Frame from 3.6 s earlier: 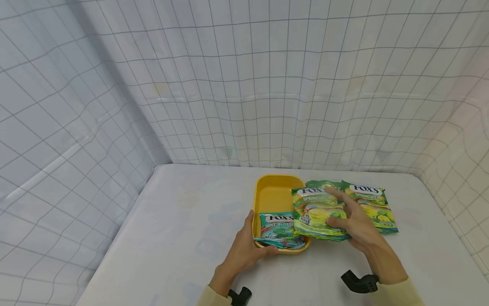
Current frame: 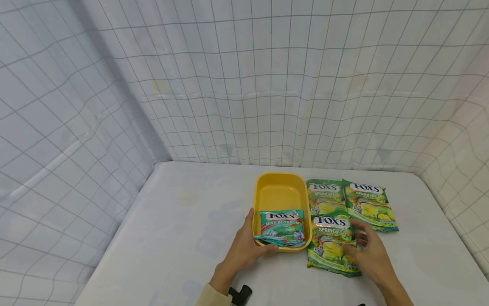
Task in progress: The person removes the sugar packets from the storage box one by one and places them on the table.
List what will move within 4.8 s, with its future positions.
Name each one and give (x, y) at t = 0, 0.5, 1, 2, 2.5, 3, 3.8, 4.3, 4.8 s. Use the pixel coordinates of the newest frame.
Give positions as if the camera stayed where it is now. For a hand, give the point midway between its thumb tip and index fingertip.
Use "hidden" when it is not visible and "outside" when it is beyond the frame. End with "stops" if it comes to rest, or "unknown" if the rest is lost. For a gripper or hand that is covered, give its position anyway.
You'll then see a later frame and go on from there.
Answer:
right hand: (337, 231) (334, 221) (320, 213) (293, 211) (284, 210) stops

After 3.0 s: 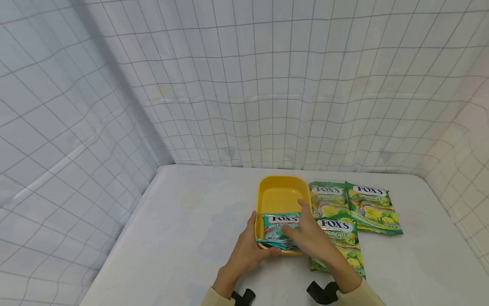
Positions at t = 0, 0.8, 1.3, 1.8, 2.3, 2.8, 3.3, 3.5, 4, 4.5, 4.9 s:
teal Fox's Mint Blossom candy packet: (283, 232) (283, 227) (282, 229) (282, 229) (280, 223) (279, 221) (280, 219) (281, 217) (285, 213) (295, 216) (307, 221)
right hand: (284, 211) (289, 208) (285, 210) (286, 209) (285, 213) (277, 210) (274, 206) (275, 205) (282, 202) (291, 207) (304, 211)

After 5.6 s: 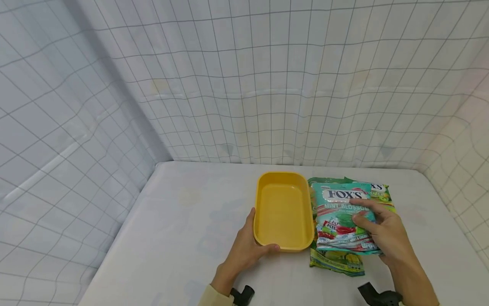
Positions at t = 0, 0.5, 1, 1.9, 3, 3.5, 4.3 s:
teal Fox's Mint Blossom candy packet: (345, 218) (360, 219) (374, 221) (393, 229) (387, 241) (385, 243) (384, 245)
right hand: (342, 204) (356, 204) (369, 208) (388, 217) (381, 230) (377, 233) (375, 235)

